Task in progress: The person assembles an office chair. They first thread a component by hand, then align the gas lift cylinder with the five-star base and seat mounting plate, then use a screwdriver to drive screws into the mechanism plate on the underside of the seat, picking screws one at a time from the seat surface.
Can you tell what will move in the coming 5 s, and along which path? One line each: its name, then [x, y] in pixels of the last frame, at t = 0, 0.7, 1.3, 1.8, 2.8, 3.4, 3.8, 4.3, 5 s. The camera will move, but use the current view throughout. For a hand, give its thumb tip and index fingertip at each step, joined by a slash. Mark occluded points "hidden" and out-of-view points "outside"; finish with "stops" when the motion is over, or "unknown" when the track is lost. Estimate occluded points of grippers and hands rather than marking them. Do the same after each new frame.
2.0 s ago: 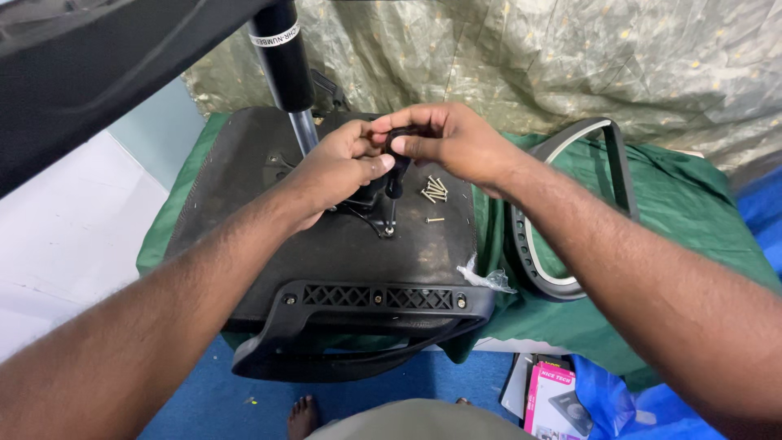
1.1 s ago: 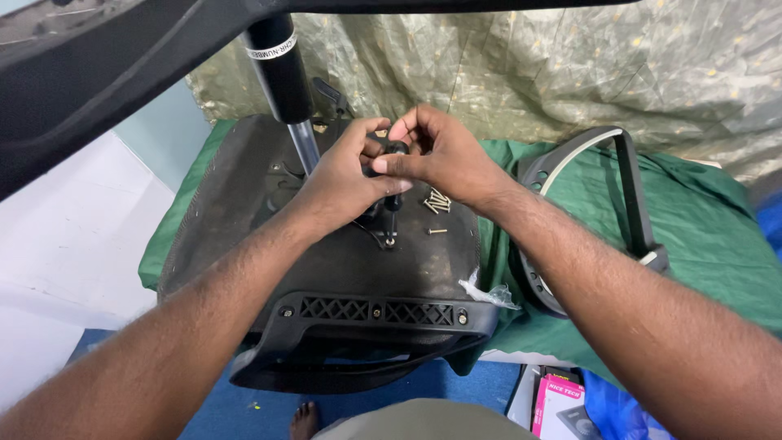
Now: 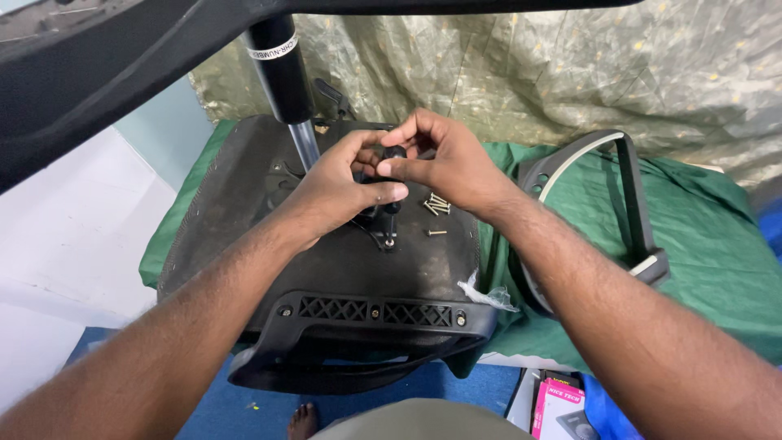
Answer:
black-handled screwdriver: [392, 196] [397, 193] [397, 194] [396, 191] [396, 185] [402, 185] stops
black five-star chair base: [195, 24] [195, 24] [195, 24] [195, 24] outside [268, 4] [272, 7] [214, 22] [214, 22]
left hand: [402, 192]/[393, 143] [402, 182]/[389, 131] [404, 186]/[388, 129] [399, 180]/[394, 136] [212, 36]/[171, 28] [211, 43]/[184, 43] [199, 44]/[155, 32] [305, 126]/[301, 116] [399, 175]/[397, 142]
right hand: [384, 170]/[386, 148] [390, 166]/[394, 145] [390, 167]/[393, 146] [397, 162]/[386, 145] [401, 161]/[389, 137] [404, 162]/[395, 135] [406, 162]/[398, 135] [395, 172]/[399, 146] [409, 150]/[394, 136]

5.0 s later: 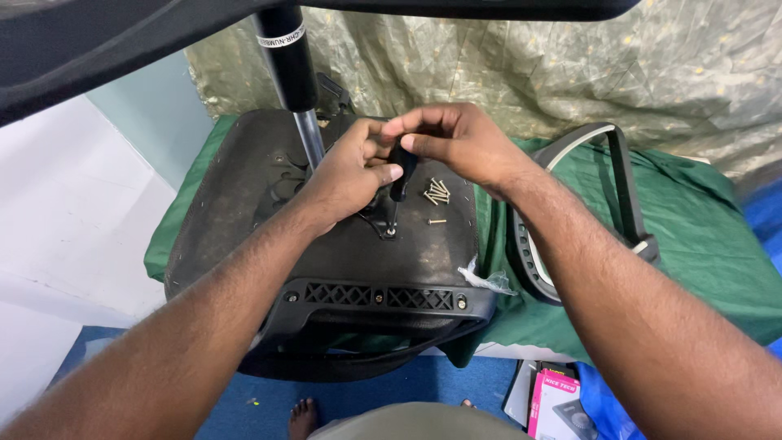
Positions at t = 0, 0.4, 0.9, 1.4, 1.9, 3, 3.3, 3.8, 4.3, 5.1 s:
left hand: [396, 168]/[393, 135] [412, 176]/[402, 133] [409, 170]/[404, 132] [408, 170]/[403, 139] [404, 172]/[398, 135] [401, 180]/[391, 130] [396, 171]/[392, 135] [410, 176]/[402, 137] [417, 180]/[399, 134] [399, 162]/[389, 130]
right hand: [405, 141]/[391, 128] [403, 155]/[407, 136] [407, 156]/[400, 135] [412, 151]/[398, 137] [408, 152]/[396, 137] [390, 165]/[395, 144] [402, 157]/[387, 142] [409, 157]/[397, 142] [400, 163]/[415, 147] [394, 144]/[386, 127]

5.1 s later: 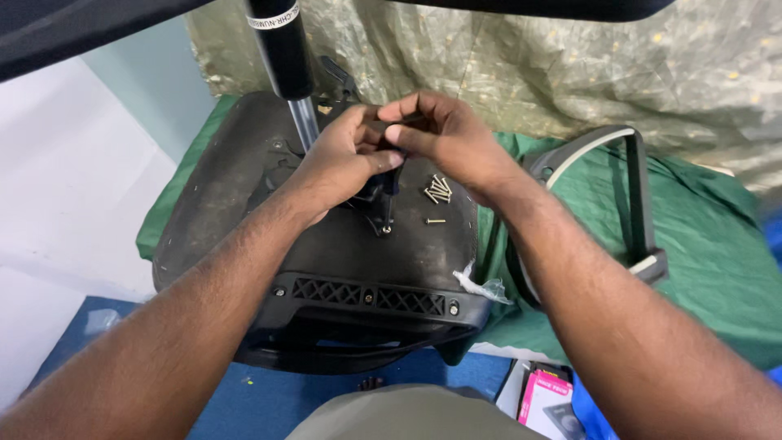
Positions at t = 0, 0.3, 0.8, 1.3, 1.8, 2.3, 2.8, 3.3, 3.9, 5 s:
left hand: [397, 156]/[389, 121] [390, 160]/[395, 124] [388, 162]/[389, 124] [394, 165]/[392, 123] [393, 175]/[390, 126] [400, 176]/[389, 121] [391, 166]/[391, 119] [389, 167]/[387, 119] [392, 174]/[388, 125] [398, 178]/[389, 125]
right hand: [391, 138]/[385, 119] [392, 146]/[389, 126] [396, 144]/[384, 126] [401, 146]/[394, 131] [383, 153]/[390, 136] [393, 155]/[401, 136] [404, 151]/[393, 133] [402, 151]/[394, 134] [385, 157]/[398, 141] [386, 158]/[395, 140]

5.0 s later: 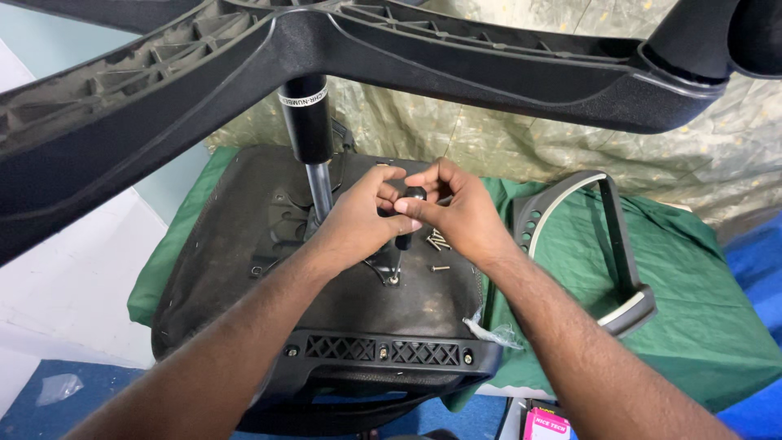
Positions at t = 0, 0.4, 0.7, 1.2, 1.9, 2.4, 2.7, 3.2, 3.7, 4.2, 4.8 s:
black-handled screwdriver: [406, 232] [403, 229] [404, 234] [405, 229] [415, 222] [427, 226] [436, 229] [414, 225] [411, 219] [469, 210] [419, 219]
left hand: [415, 224]/[402, 174] [406, 215]/[400, 176] [416, 227]/[406, 178] [411, 217]/[407, 185] [406, 217]/[390, 188] [384, 215]/[375, 206] [435, 250]/[413, 225] [419, 240]/[411, 219] [418, 237]/[409, 212] [324, 271]/[308, 253] [272, 280]/[254, 260]
right hand: [402, 206]/[409, 188] [413, 203]/[401, 182] [403, 206]/[417, 188] [412, 204]/[403, 180] [424, 204]/[418, 185] [433, 202]/[449, 190] [431, 211]/[461, 210] [423, 223]/[422, 198] [409, 220]/[415, 195] [476, 180]/[471, 187] [425, 234]/[409, 207]

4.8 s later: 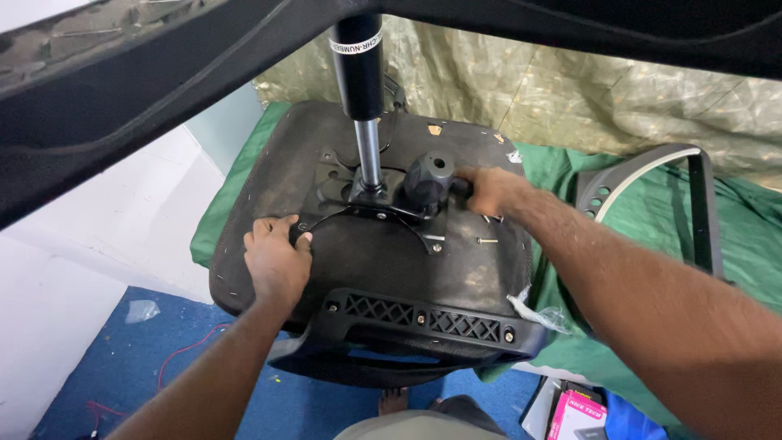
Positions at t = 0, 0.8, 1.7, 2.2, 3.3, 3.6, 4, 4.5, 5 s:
black-handled screwdriver: [463, 189] [460, 183] [463, 183] [463, 181] [464, 186] [463, 184] [461, 188] [459, 190] [502, 171]
left hand: [310, 238]/[294, 216] [307, 237]/[295, 218] [415, 340]/[396, 259] [416, 362]/[419, 275] [323, 239]/[296, 211] [319, 238]/[294, 212] stops
right hand: [467, 206]/[454, 176] [456, 200]/[442, 177] [465, 203]/[459, 176] [462, 201]/[461, 174] [463, 205]/[460, 180] [463, 208]/[457, 184] [458, 211]/[455, 188] [457, 212]/[453, 188] [472, 163]/[471, 135]

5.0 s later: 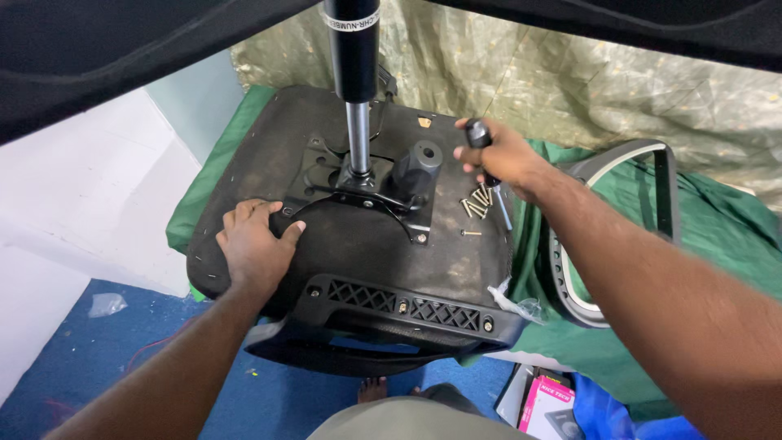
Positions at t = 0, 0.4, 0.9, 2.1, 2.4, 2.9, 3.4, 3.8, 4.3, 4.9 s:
black-handled screwdriver: [487, 165] [474, 218] [458, 225] [467, 171] [460, 176] [444, 178] [444, 191] [444, 179] [438, 184] [433, 191]
left hand: [300, 229]/[277, 207] [292, 226]/[275, 210] [291, 229]/[277, 212] [291, 227]/[276, 211] [291, 227]/[276, 211] [288, 225]/[272, 208] [407, 216]/[397, 181] [448, 180]/[440, 155] [444, 185]/[435, 144] [432, 190]/[436, 142]
right hand: [458, 156]/[458, 129] [455, 188]/[458, 173] [435, 195]/[436, 182] [472, 147]/[480, 130] [460, 154]/[469, 132] [448, 173]/[448, 125] [430, 177]/[454, 142] [440, 163]/[444, 137] [437, 172]/[439, 142] [412, 171]/[453, 153]

